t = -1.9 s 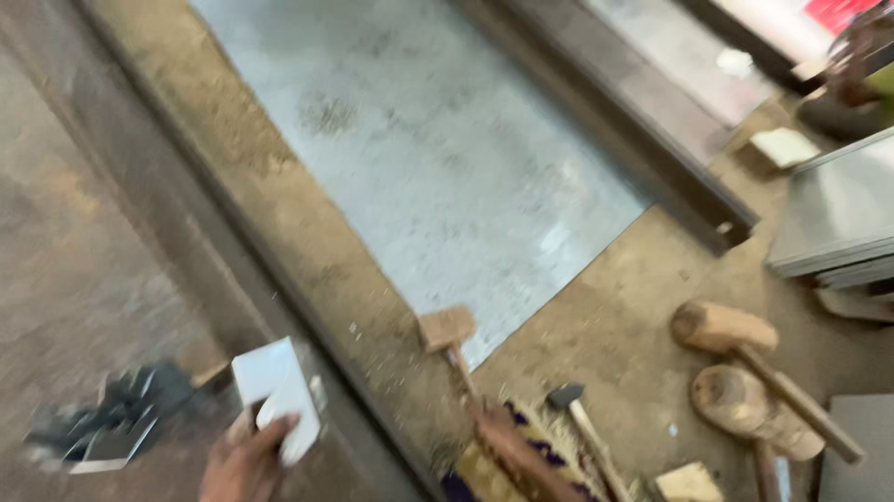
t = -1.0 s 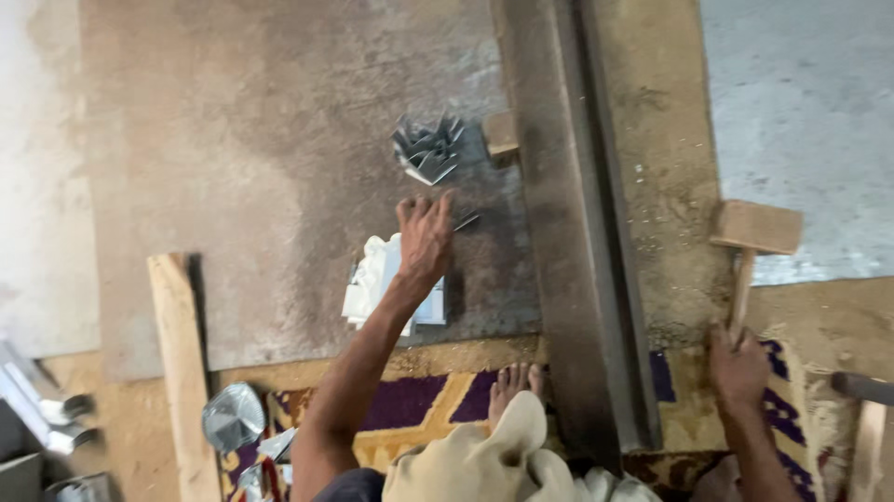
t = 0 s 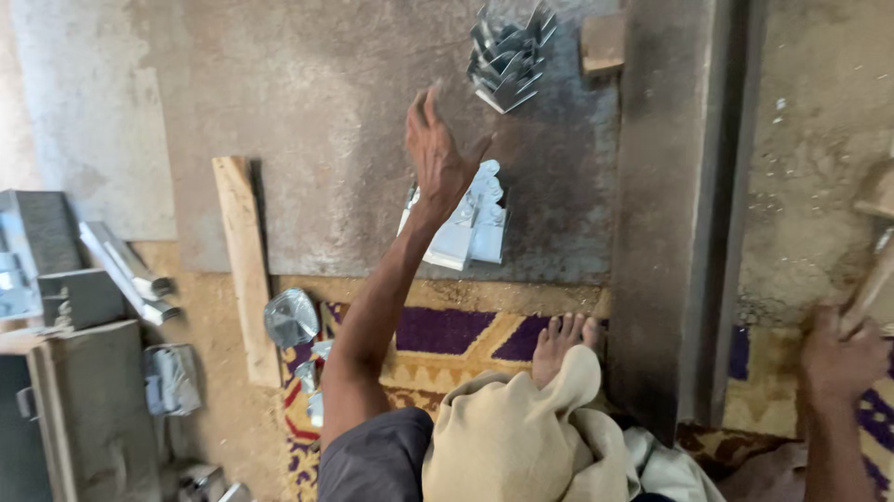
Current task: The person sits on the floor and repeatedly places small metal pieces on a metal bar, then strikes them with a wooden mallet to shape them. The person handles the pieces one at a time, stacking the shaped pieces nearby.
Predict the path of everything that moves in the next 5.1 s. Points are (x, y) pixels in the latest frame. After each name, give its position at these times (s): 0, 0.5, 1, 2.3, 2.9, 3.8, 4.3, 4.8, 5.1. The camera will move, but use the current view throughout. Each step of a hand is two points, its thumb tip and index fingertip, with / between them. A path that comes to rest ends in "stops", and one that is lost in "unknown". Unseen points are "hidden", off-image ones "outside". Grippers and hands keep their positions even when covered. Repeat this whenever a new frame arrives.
wooden mallet with a rectangular head: (880, 209) (883, 203) outside outside outside outside outside (823, 87) (872, 48)
scalloped sheet-metal corner piece: hidden (448, 209) (472, 222) (713, 108) (699, 120) (704, 103) (708, 105) stops
left hand: (492, 141)/(434, 84) (469, 245)/(400, 185) (497, 278)/(446, 164) (702, 33)/(663, 52) (689, 44)/(646, 52) (674, 34)/(644, 40) (675, 34)/(634, 38) stops
right hand: (827, 314)/(831, 330) (824, 314)/(828, 332) (828, 300)/(833, 323) (759, 32)/(806, 9) (744, 29)/(747, 8) outside/(849, 296) (867, 258)/(808, 277) (823, 242)/(789, 274) (831, 226)/(801, 248)

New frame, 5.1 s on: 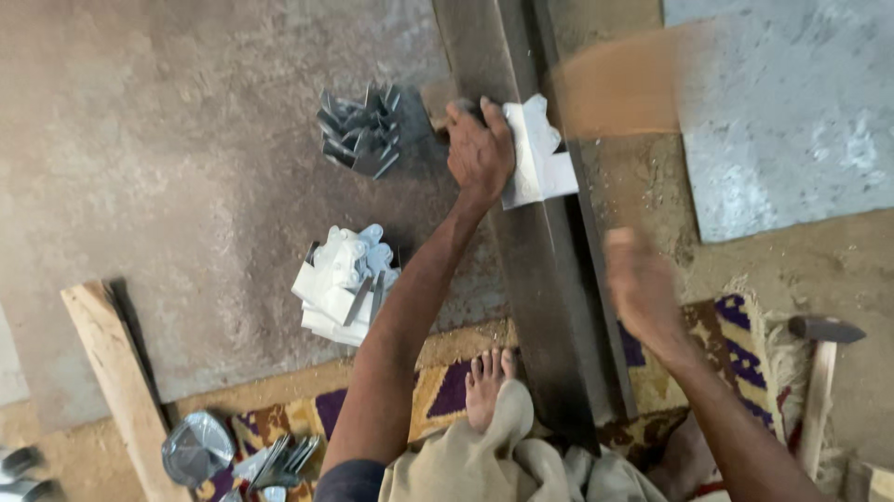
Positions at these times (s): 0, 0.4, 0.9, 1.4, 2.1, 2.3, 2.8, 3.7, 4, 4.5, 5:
wooden mallet with a rectangular head: (622, 98) (619, 89) (669, 160) (742, 128) (652, 72) (714, 61) (597, 156) (694, 195) (695, 194) (683, 196) (695, 193)
scalloped sheet-metal corner piece: (534, 153) (530, 154) (526, 135) (518, 136) (526, 137) (524, 136) (520, 131) (357, 181) (361, 178) (372, 172) (372, 172)
left hand: (490, 103)/(457, 107) (488, 101)/(471, 108) (539, 187)/(584, 146) (519, 126)/(511, 140) (511, 132)/(505, 156) (511, 127)/(506, 151) (509, 127)/(510, 145) (365, 195)/(357, 159) (375, 188)/(324, 167) (376, 305)/(307, 228) (389, 320)/(326, 244)
right hand: (643, 238)/(633, 257) (616, 226)/(613, 262) (641, 272)/(638, 284) (717, 266)/(684, 296) (645, 213)/(623, 251) (676, 214)/(640, 242) (617, 272)/(609, 308) (657, 272)/(659, 299) (658, 274)/(659, 299) (655, 276)/(649, 295) (656, 277)/(658, 301)

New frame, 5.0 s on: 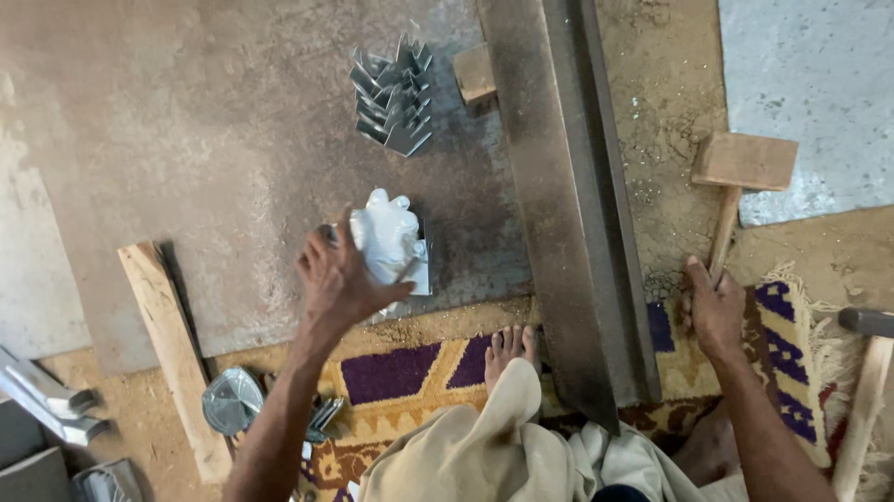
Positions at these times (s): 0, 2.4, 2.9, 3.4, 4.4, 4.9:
wooden mallet with a rectangular head: (742, 173) (746, 175) (746, 175) (746, 175) (745, 173) (723, 99)
scalloped sheet-metal corner piece: (380, 244) (572, 174) (567, 156) (565, 163) (563, 143) (568, 142)
left hand: (414, 290)/(357, 212) (545, 121)/(534, 130) (542, 96)/(515, 95) (541, 97)/(491, 96) (523, 83)/(505, 90) (532, 94)/(504, 77)

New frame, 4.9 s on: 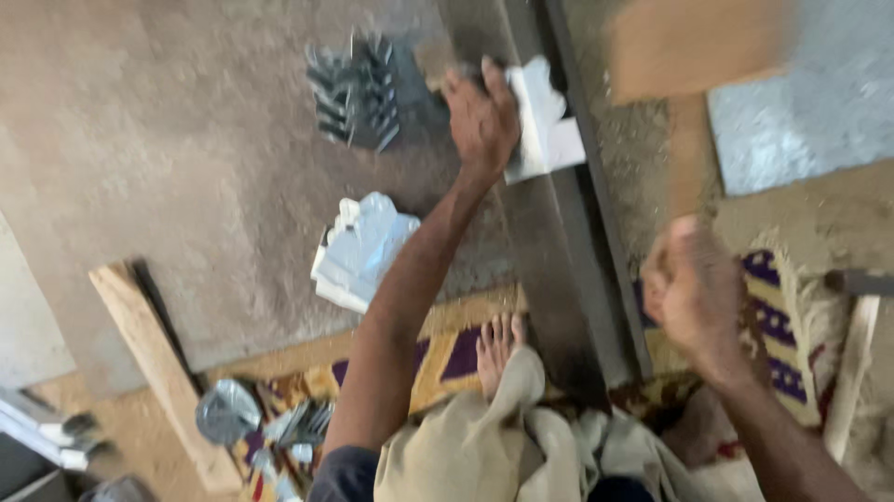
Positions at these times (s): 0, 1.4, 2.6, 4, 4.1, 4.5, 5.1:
wooden mallet with a rectangular head: (694, 67) (688, 125) (579, 82) (719, 144) (720, 144) (712, 146) (720, 144)
scalloped sheet-metal corner piece: (541, 121) (534, 103) (523, 104) (356, 149) (364, 153) (366, 141) (373, 145)
left hand: (499, 73)/(468, 57) (553, 161)/(606, 119) (515, 98)/(511, 119) (370, 172)/(336, 136) (369, 175)/(301, 148) (380, 156)/(327, 140) (402, 293)/(371, 203)
right hand: (680, 240)/(650, 259) (659, 237)/(659, 259) (660, 190)/(636, 237) (683, 231)/(685, 251) stops

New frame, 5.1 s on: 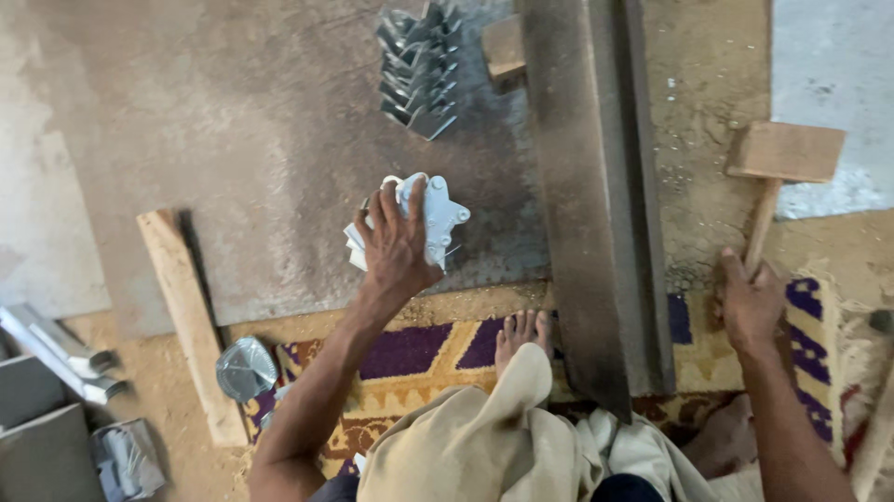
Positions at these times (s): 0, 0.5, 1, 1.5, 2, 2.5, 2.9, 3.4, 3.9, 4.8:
scalloped sheet-metal corner piece: (433, 216) (493, 226) (509, 237) (496, 224) (606, 126) (607, 123) (598, 128) (596, 137) (592, 138) (588, 107)
left hand: (434, 274)/(418, 181) (509, 269)/(456, 174) (486, 275)/(517, 187) (487, 232)/(487, 221) (603, 100)/(573, 96) (573, 54)/(565, 87) (575, 58)/(566, 84) (575, 68)/(570, 91) (573, 69)/(542, 72) (584, 57)/(540, 62)
right hand: (727, 253)/(727, 273) (729, 253)/(729, 274) (729, 256)/(730, 277) (731, 256)/(730, 274) (728, 255)/(728, 275) (757, 177)/(768, 194) (609, 49)/(631, 45) (619, 59)/(623, 62) (613, 68)/(610, 39) (740, 252)/(751, 259)

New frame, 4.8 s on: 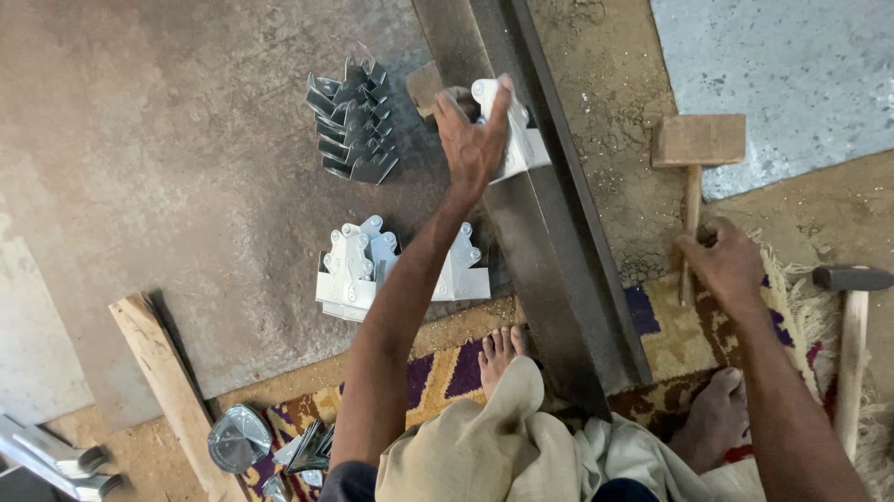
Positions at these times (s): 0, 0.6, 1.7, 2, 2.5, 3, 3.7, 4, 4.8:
wooden mallet with a rectangular head: (698, 152) (633, 107) (770, 32) (770, 8) (637, 131) (649, 139) (588, 38) (575, 80) (644, 133)
left hand: (497, 89)/(463, 98) (472, 78)/(454, 90) (477, 84)/(451, 87) (482, 85)/(457, 65) (503, 123)/(533, 85) (538, 122)/(480, 113) (494, 114)/(491, 132) (494, 116)/(495, 135) (500, 122)/(506, 132)
right hand: (681, 236)/(694, 239) (651, 238)/(629, 266) (644, 195)/(629, 231) (646, 179)/(622, 202) (632, 239)/(632, 258) (639, 241)/(639, 269) (624, 184)/(606, 222) (623, 191)/(615, 228) (657, 239)/(642, 268)

